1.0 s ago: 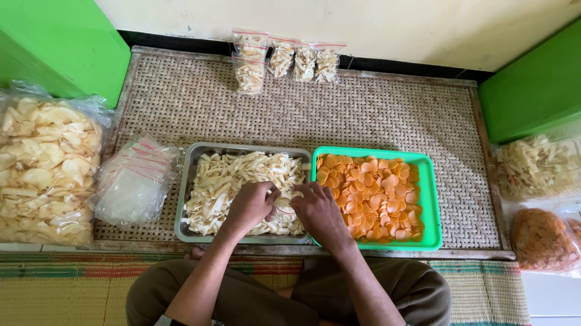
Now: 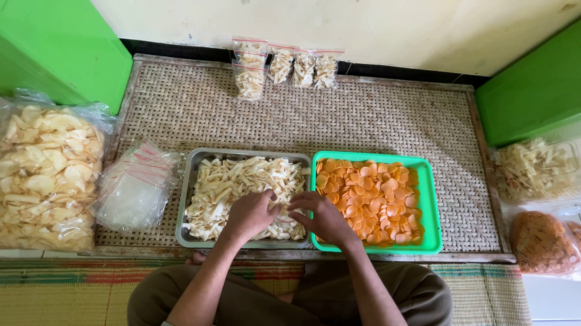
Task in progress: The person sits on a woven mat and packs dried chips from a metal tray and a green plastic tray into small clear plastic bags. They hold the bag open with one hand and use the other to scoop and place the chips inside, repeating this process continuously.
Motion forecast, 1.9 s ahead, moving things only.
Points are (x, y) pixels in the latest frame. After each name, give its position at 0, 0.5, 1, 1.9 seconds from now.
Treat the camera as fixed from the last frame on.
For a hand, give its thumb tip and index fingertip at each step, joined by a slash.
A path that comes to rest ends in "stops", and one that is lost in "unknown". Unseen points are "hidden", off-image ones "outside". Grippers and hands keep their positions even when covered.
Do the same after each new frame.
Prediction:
pinch of pale dried chips: hidden hidden (290, 170) (310, 188)
right hand: (291, 214)/(286, 211) (287, 179)/(272, 165) (290, 174)/(289, 173) (308, 195)/(310, 186)

